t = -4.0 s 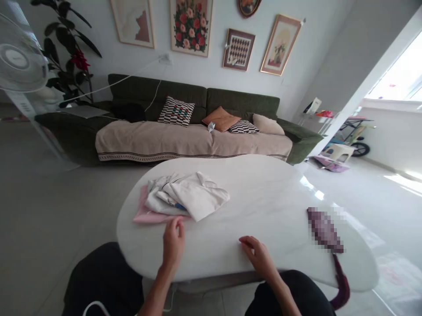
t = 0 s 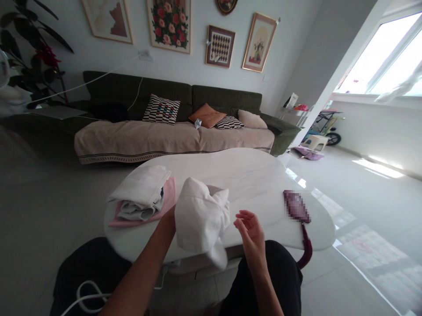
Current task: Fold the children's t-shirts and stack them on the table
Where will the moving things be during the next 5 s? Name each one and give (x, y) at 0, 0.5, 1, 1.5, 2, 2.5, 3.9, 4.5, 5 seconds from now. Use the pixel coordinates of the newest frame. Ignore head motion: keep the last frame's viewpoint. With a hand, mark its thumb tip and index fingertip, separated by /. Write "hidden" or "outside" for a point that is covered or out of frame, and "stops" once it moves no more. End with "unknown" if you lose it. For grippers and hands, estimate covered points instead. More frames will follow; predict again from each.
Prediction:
white t-shirt with pink print: hidden (213, 244) (223, 246) (230, 188) (242, 182) (232, 194) (217, 208) (247, 169) (230, 206)
right hand: (241, 222)/(242, 214) (227, 252)/(226, 247) (274, 229)/(285, 231) (301, 153)/(301, 148) (333, 128)/(324, 123) (304, 133)/(306, 135) (293, 183)/(289, 185) unknown

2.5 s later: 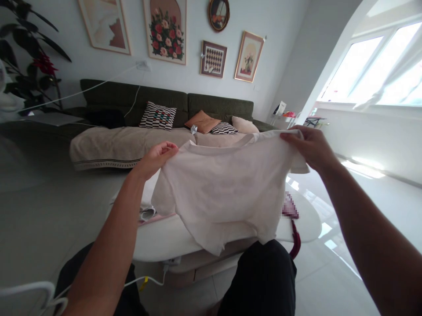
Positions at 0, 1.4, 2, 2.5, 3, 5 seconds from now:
white t-shirt with pink print: (228, 189) (214, 199) (239, 166) (226, 201) (221, 200) (256, 187)
left hand: (179, 152)/(178, 152) (164, 141)/(161, 140) (174, 128)/(171, 128) (185, 141)/(186, 140) (199, 217)/(200, 208) (157, 140)/(154, 134)
right hand: (282, 137)/(285, 139) (275, 176)/(273, 178) unknown

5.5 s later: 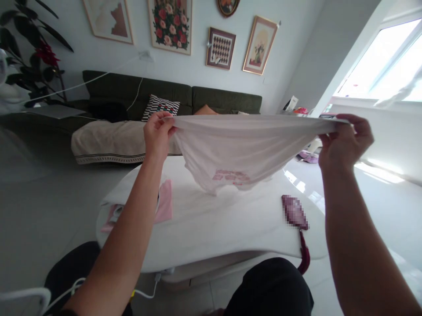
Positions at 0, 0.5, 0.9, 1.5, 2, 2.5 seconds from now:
white t-shirt with pink print: (241, 151) (225, 201) stops
left hand: (175, 123)/(171, 120) (183, 231)/(185, 230) (187, 231)/(186, 233) (195, 231)/(194, 221) (202, 253)/(204, 230) (200, 262)/(204, 236)
right hand: (337, 129)/(335, 121) (280, 230)/(277, 228) (278, 232)/(278, 231) (260, 224)/(260, 215) (240, 228)/(241, 215) (200, 192)/(204, 184)

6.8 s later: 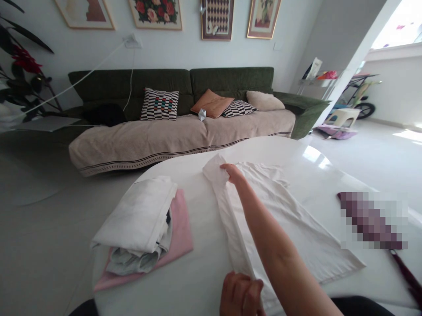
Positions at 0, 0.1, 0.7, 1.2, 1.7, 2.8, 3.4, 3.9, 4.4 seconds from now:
white t-shirt with pink print: (277, 224) (279, 222) (275, 217) (286, 243) (286, 243) (269, 229) stops
right hand: (218, 167)/(217, 170) (226, 168)/(226, 171) (238, 174)/(238, 164) (244, 246)/(235, 227) (227, 266)/(222, 242) (226, 176)/(223, 176) (223, 171)/(221, 171) (210, 170)/(212, 165) (207, 193)/(212, 180)

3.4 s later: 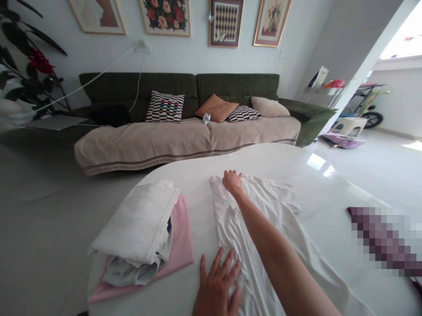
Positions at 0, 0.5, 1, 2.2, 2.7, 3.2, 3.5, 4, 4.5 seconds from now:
white t-shirt with pink print: (274, 241) (274, 240) (274, 240) (264, 243) (261, 245) (257, 247) (258, 250) (255, 246) (254, 251)
right hand: (226, 178)/(225, 178) (214, 176)/(215, 171) (210, 200)/(215, 187) (306, 208)/(304, 214) unknown

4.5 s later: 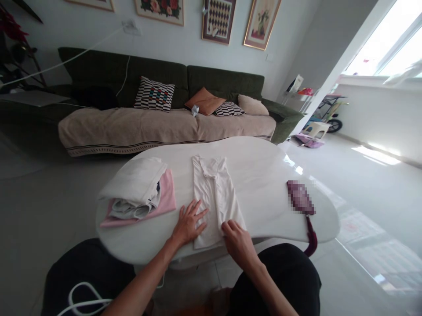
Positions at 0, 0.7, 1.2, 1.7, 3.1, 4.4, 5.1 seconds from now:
white t-shirt with pink print: (216, 200) (216, 201) (217, 209) (218, 232) (229, 166) (221, 203) (225, 203)
left hand: (205, 224)/(209, 209) (210, 248)/(217, 228) (193, 260)/(213, 246) (191, 286)/(196, 285) (205, 161)/(205, 157) (201, 213)/(196, 213) (199, 219)/(198, 217)
right hand: (231, 235)/(225, 234) (246, 256)/(232, 227) (252, 256)/(233, 239) (261, 276)/(248, 274) (257, 173)/(256, 168) (241, 222)/(238, 211) (239, 186)/(236, 182)

